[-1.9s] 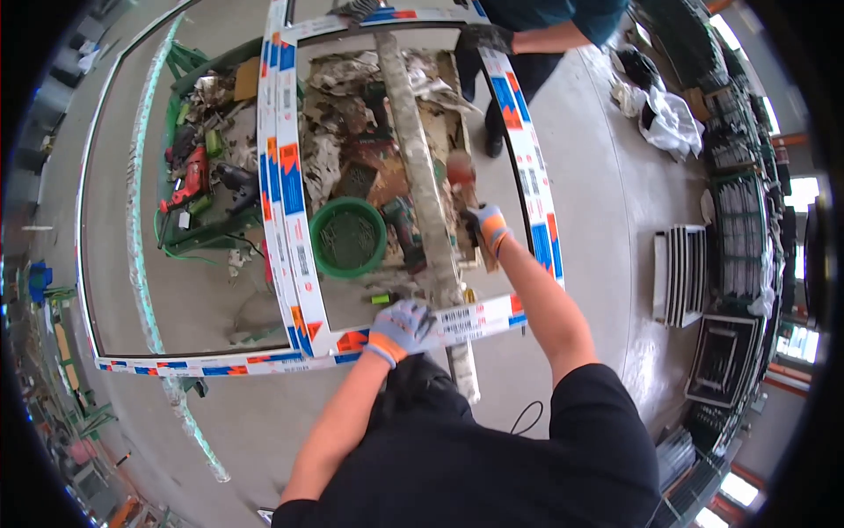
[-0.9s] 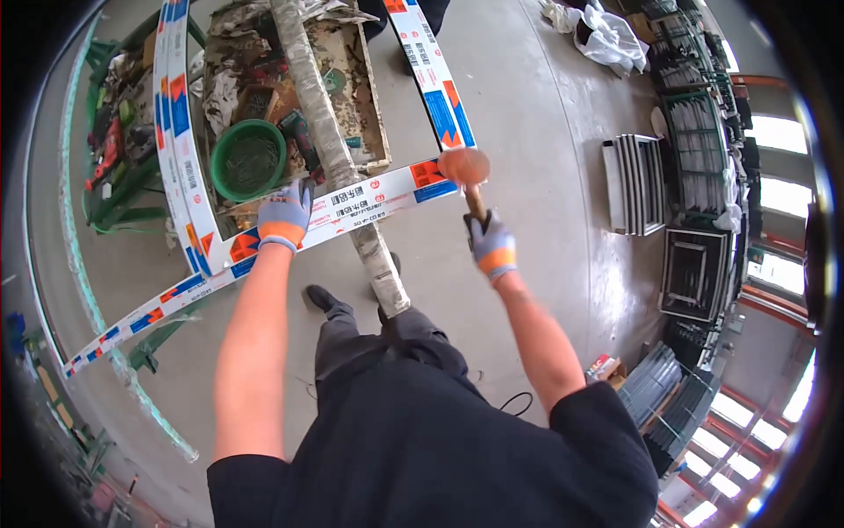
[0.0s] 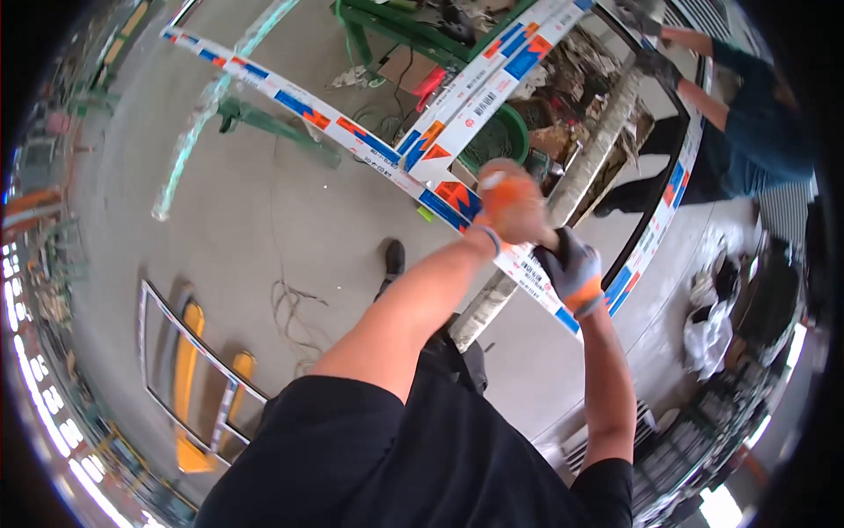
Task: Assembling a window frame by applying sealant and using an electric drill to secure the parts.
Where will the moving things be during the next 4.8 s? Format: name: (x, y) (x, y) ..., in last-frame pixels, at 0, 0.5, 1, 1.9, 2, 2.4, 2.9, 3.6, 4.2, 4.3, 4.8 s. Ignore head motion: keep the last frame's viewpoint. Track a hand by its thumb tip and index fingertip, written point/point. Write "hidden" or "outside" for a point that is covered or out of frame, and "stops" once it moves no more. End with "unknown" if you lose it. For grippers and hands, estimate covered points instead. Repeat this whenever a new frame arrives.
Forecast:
orange-headed mallet with wooden handle: (522, 215) (466, 122) (457, 137) (520, 76) (507, 84) (591, 257) (580, 351) (632, 278) (573, 270) (568, 274) (599, 240)
left hand: (523, 223)/(523, 210) (530, 223)/(520, 218) (528, 226)/(521, 224) (528, 227)/(516, 218) (527, 227)/(516, 219) (527, 229)/(515, 221) (531, 221)/(521, 208) (513, 215)/(507, 198) (532, 236)/(530, 213) (518, 225)/(521, 208) (480, 202)/(483, 187)
right hand: (541, 253)/(552, 241) (517, 165)/(519, 153) (503, 169)/(507, 158) (540, 108)/(548, 112) (535, 120)/(544, 124) (590, 289)/(585, 296) (575, 377)/(571, 380) (630, 307)/(629, 311) (551, 297)/(551, 309) (548, 301)/(551, 315) (586, 258)/(581, 271)

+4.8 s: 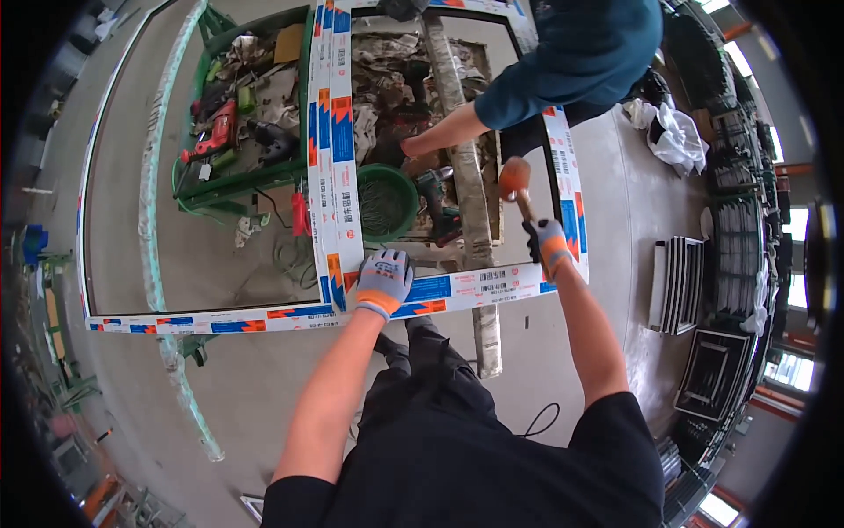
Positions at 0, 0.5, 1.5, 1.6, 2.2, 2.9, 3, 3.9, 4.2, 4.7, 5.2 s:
orange-headed mallet with wooden handle: (521, 194) (492, 170) stops
green and red cordless drill: (437, 202) (437, 202) (437, 202) (437, 202) (438, 186) (432, 182) (436, 175) (589, 390) (606, 381) (605, 362) (578, 321)
metal screw: hidden hidden hidden hidden (418, 263) hidden hidden hidden (548, 370) (548, 384) (515, 361)
left hand: (409, 269)/(401, 255) (409, 283)/(401, 272) (405, 279)/(397, 262) (405, 279)/(396, 261) (405, 280)/(404, 267) (403, 280)/(401, 268) (402, 281)/(400, 269) (441, 321)/(436, 308) (546, 371)/(544, 364) (539, 386)/(540, 378) (505, 365)/(507, 355)
right hand: (523, 222)/(528, 233) (491, 171)/(497, 165) (396, 217)/(398, 212) (399, 226)/(400, 222) (412, 198)/(415, 196) (422, 193)/(434, 182) (424, 185)/(433, 172) (585, 399)/(592, 393) (603, 397)/(610, 387) (613, 384)/(606, 370) (587, 349)/(575, 342)

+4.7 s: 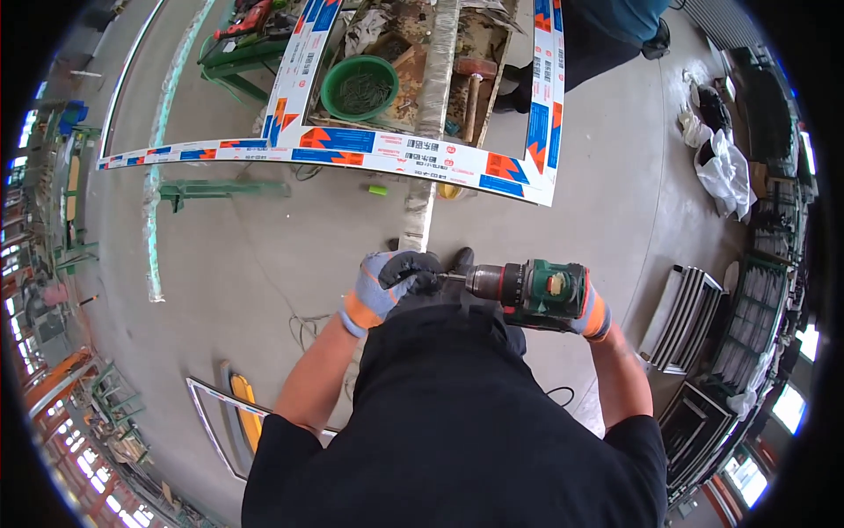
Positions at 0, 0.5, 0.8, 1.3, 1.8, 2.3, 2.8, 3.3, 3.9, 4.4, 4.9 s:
green and red cordless drill: (534, 290) (495, 207) (489, 112) (459, 80) (448, 88) (446, 86) (452, 91) (463, 99) (462, 101) (463, 105) (468, 110)
metal screw: (438, 275) (400, 224) (412, 149) hidden hidden hidden (409, 145) (422, 161) (421, 155) hidden hidden
left hand: (423, 269)/(430, 264) (394, 230)/(399, 219) (405, 161)/(403, 146) (419, 141)/(408, 142) (413, 150)/(402, 152) (414, 149)/(406, 149) (387, 146)/(378, 142) (380, 155)/(373, 149) stops
right hand: (530, 317)/(525, 290) (495, 238)/(476, 217) (494, 133)/(475, 115) (464, 82)/(460, 80) (456, 90)/(450, 92) (449, 87)/(440, 90) (459, 92)/(449, 96) (473, 99)/(441, 100) (468, 100)/(443, 101) (467, 105)/(443, 105) (474, 113)/(448, 111)

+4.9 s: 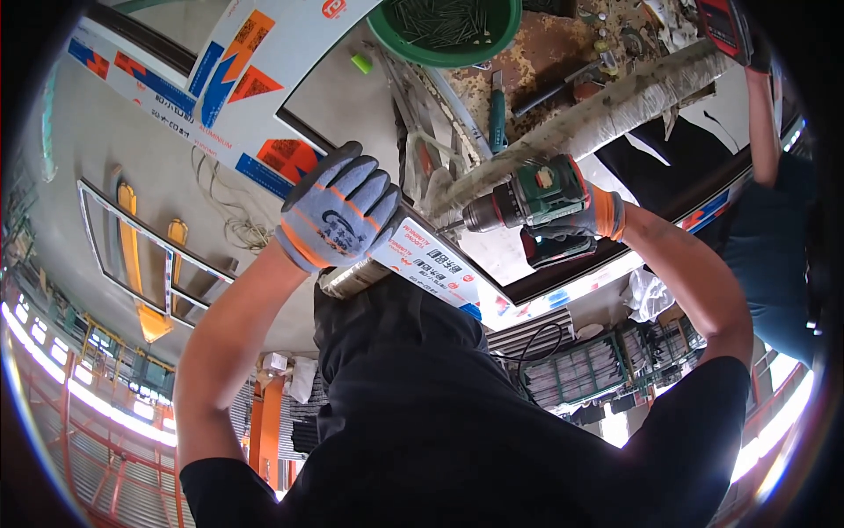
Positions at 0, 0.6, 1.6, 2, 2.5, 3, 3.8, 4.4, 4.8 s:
green and red cordless drill: (538, 201) (528, 202) (591, 220) (583, 284) (582, 295) (554, 318) (314, 427) (288, 407) (506, 327)
metal screw: hidden hidden hidden hidden hidden hidden (202, 422) (125, 339) (692, 125)
left hand: (391, 213)/(384, 192) (392, 215)/(390, 191) (401, 193)/(389, 172) outside outside (629, 94)/(616, 93) (180, 454)/(197, 439) (168, 385)/(187, 362) (154, 80)/(182, 77)
right hand: (538, 230)/(519, 199) (527, 233)/(506, 194) (568, 226)/(575, 207) (580, 287)/(574, 268) (583, 298)/(586, 265) (529, 319)/(536, 310) (293, 413)/(293, 424) (265, 398)/(257, 408) (454, 315)/(483, 301)

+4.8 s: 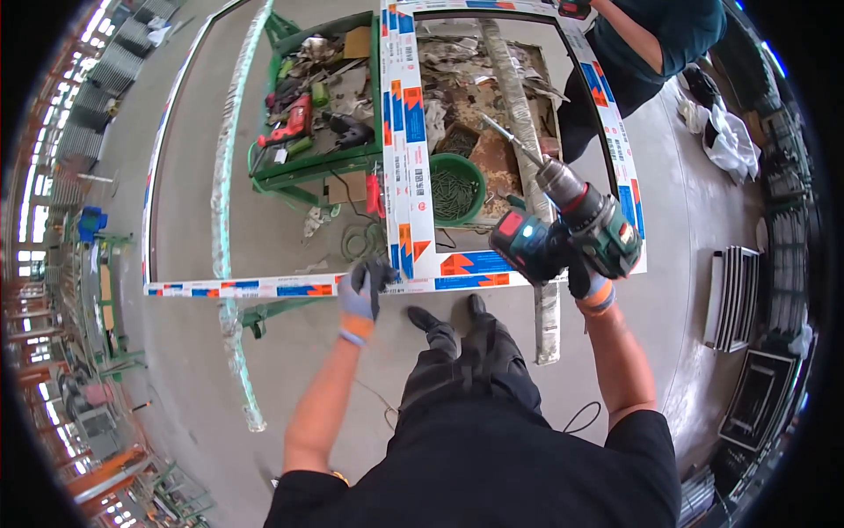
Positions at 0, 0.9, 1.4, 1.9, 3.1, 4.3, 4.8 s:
green and red cordless drill: (578, 227) (498, 199) (488, 209) (489, 212) (483, 224) (618, 216) (637, 299)
metal screw: (488, 121) (431, 183) (424, 200) (423, 203) hidden hidden hidden
left hand: (376, 263)/(384, 264) (403, 154)/(423, 137) (405, 154)/(418, 144) (409, 160)/(422, 149) (416, 163)/(420, 157) (449, 183)/(444, 181) (438, 204)/(435, 203)
right hand: (559, 251)/(557, 232) (495, 216)/(488, 195) (487, 226)/(479, 209) (485, 228)/(479, 212) (481, 238)/(471, 222) (621, 213)/(608, 195) (640, 303)/(629, 288)

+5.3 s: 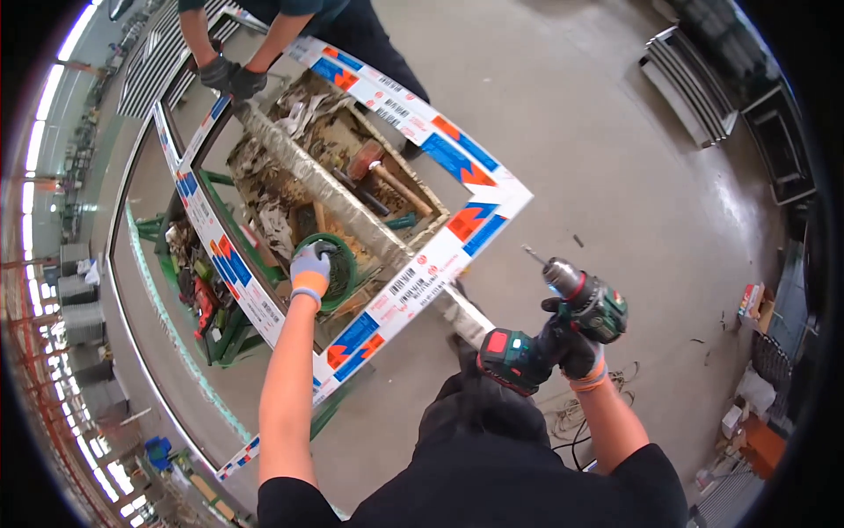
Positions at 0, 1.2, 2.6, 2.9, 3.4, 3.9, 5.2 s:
green and red cordless drill: (567, 317) (735, 232) (404, 158) (364, 199) (357, 219) (370, 208) (374, 208)
metal screw: hidden (687, 204) (491, 153) (429, 167) hidden hidden hidden
left hand: (322, 254)/(320, 248) (680, 214)/(683, 197) (501, 160)/(497, 167) (444, 168)/(444, 177) (422, 177)/(422, 186) (423, 163)/(433, 169) (422, 161)/(429, 170)
right hand: (561, 332)/(554, 299) (730, 248)/(729, 229) (422, 122)/(349, 147) (357, 162)/(311, 204) (342, 192)/(319, 239) (355, 184)/(335, 230) (360, 184)/(342, 231)

